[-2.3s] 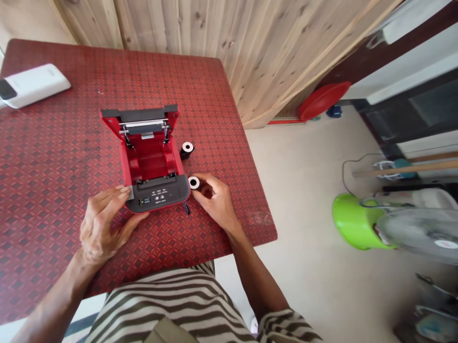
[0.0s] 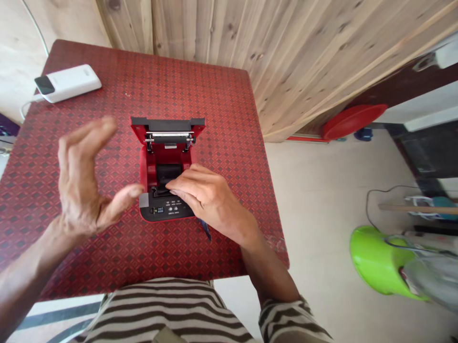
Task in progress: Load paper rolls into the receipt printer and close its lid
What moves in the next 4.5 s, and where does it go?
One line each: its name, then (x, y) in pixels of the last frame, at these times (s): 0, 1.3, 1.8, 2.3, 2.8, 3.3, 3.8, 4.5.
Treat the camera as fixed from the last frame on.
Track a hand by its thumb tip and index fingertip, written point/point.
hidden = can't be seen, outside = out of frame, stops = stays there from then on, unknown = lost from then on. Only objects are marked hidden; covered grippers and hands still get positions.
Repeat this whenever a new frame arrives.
black paper roll with white end: (168, 174) hidden hidden hidden (167, 177) (188, 163) (214, 145) (205, 156)
left hand: (146, 192)/(110, 128) (155, 227)/(145, 185) (156, 218)/(149, 206) (157, 215)/(148, 202) (157, 218)/(143, 202) (157, 216)/(145, 202) (157, 216)/(145, 200) (158, 214)/(148, 199)
right hand: (169, 192)/(163, 194) (208, 178)/(201, 173) (207, 172)/(203, 172) (208, 173)/(204, 172) (174, 177)/(169, 174) (164, 164)/(157, 170) (201, 158)/(208, 143) (217, 184)/(214, 172)

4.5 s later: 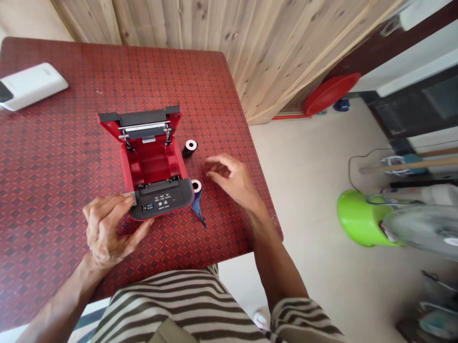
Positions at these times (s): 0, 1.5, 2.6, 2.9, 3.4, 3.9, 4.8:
red and black receipt printer with hinged lid: (150, 165) (150, 165) (155, 175) (154, 174) (156, 175) (155, 176) (150, 165)
black paper roll with white end and bluish tail: (195, 188) (149, 175) hidden hidden hidden hidden (149, 174)
left hand: (150, 213)/(132, 200) (147, 215)/(132, 201) (162, 228)/(149, 183) (163, 226)/(153, 182) (152, 227)/(135, 206) (146, 215)/(133, 206) (150, 217)/(131, 205)
right hand: (205, 173)/(201, 163) (160, 168)/(140, 173) (167, 198)/(160, 198) (167, 196)/(161, 196) (204, 183)/(199, 183) (200, 179)/(198, 184) (157, 175)/(148, 174)

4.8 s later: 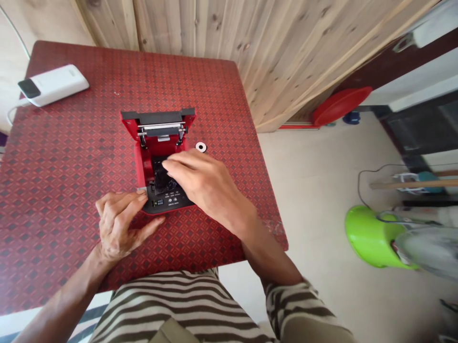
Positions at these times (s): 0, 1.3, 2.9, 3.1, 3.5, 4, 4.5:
red and black receipt printer with hinged lid: (163, 163) (163, 163) (163, 163) (163, 163) (163, 163) (164, 163) (166, 172)
black paper roll with white end: (200, 148) (200, 148) hidden (161, 171) (162, 168) (164, 168) hidden
black paper roll with white end and bluish tail: (163, 171) (209, 192) hidden hidden hidden hidden hidden
left hand: (159, 213)/(146, 198) (157, 210)/(153, 198) (156, 212)/(151, 198) (155, 212)/(150, 198) (156, 214)/(149, 200) (137, 134)/(121, 93) (167, 219)/(163, 175)
right hand: (170, 172)/(161, 171) (204, 199)/(204, 191) unknown

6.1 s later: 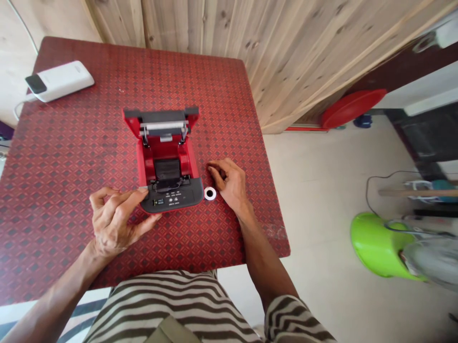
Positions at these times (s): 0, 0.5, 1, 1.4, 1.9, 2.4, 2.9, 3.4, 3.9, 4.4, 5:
red and black receipt printer with hinged lid: (167, 162) (165, 162) (165, 162) (165, 162) (165, 162) (165, 162) (165, 162) (165, 162) (165, 162) (165, 162) (168, 171)
black paper roll with white end: (167, 171) (161, 167) (161, 166) (208, 142) (209, 150) stops
black paper roll with white end and bluish tail: (210, 193) (210, 193) (210, 193) (210, 193) (210, 193) (211, 191) (164, 167) (162, 167) (163, 172) (164, 170) hidden
left hand: (158, 209)/(149, 192) (155, 210)/(146, 197) (154, 211)/(149, 198) (155, 210)/(150, 197) (154, 210)/(151, 195) (155, 211)/(151, 195) (155, 212)/(150, 197) (153, 212)/(148, 197) (153, 211)/(149, 197) (151, 186)/(130, 135) (169, 221)/(166, 175)
right hand: (210, 167)/(205, 167) (162, 156)/(158, 160) (166, 161)/(159, 161) (200, 156)/(206, 141) (203, 160)/(208, 147) (206, 199)/(207, 190) (167, 172)/(163, 169) (164, 164)/(163, 170) (168, 169)/(153, 174) (170, 187)/(163, 184) (179, 192)/(175, 190)

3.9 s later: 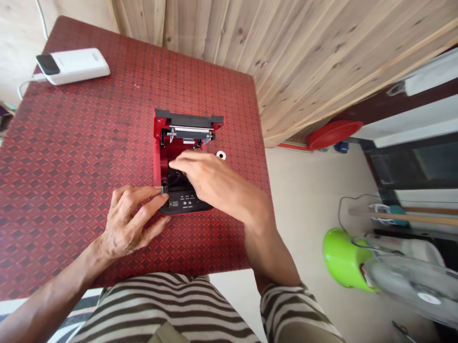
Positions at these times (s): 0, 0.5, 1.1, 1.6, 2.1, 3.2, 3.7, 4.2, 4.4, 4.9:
red and black receipt printer with hinged lid: (187, 163) (187, 163) (184, 173) (182, 173) (184, 173) (187, 171) (186, 162) stops
black paper roll with white end and bluish tail: (177, 173) (183, 172) hidden hidden hidden (183, 171) (173, 168) (175, 162) (187, 162) (214, 199)
left hand: (163, 211)/(164, 198) (175, 187)/(169, 135) (182, 223)/(189, 177) (181, 216)/(186, 178) (166, 214)/(168, 207) (169, 211)/(165, 191) (170, 210)/(169, 186) (168, 210)/(170, 186) (169, 210)/(169, 186) (168, 207)/(173, 185)
right hand: (184, 171)/(167, 174) (188, 190)/(181, 186) (196, 195)/(190, 193) (199, 196)/(190, 192) (222, 184)/(219, 182) (224, 184)/(219, 182) (179, 160)/(171, 165) (182, 157)/(169, 156) (197, 166)/(185, 156) (211, 205)/(213, 196)

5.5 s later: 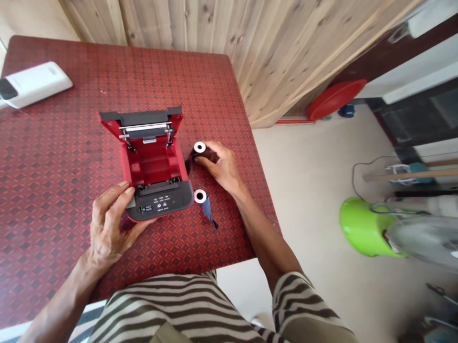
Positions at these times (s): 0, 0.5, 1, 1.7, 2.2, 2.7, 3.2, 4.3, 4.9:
red and black receipt printer with hinged lid: (152, 165) (152, 165) (152, 165) (152, 170) (155, 177) (155, 177) (150, 165) stops
black paper roll with white end: (198, 150) (150, 169) (150, 171) (150, 176) hidden hidden hidden (150, 174) (147, 172)
left hand: (152, 214)/(133, 192) (150, 216)/(129, 192) (150, 218)/(128, 192) (115, 163)/(112, 106) (155, 229)/(146, 185) (153, 227)/(143, 186) (142, 215)/(136, 209) (144, 217)/(132, 207) (143, 216)/(139, 208)
right hand: (196, 158)/(195, 147) (160, 165)/(154, 171) unknown

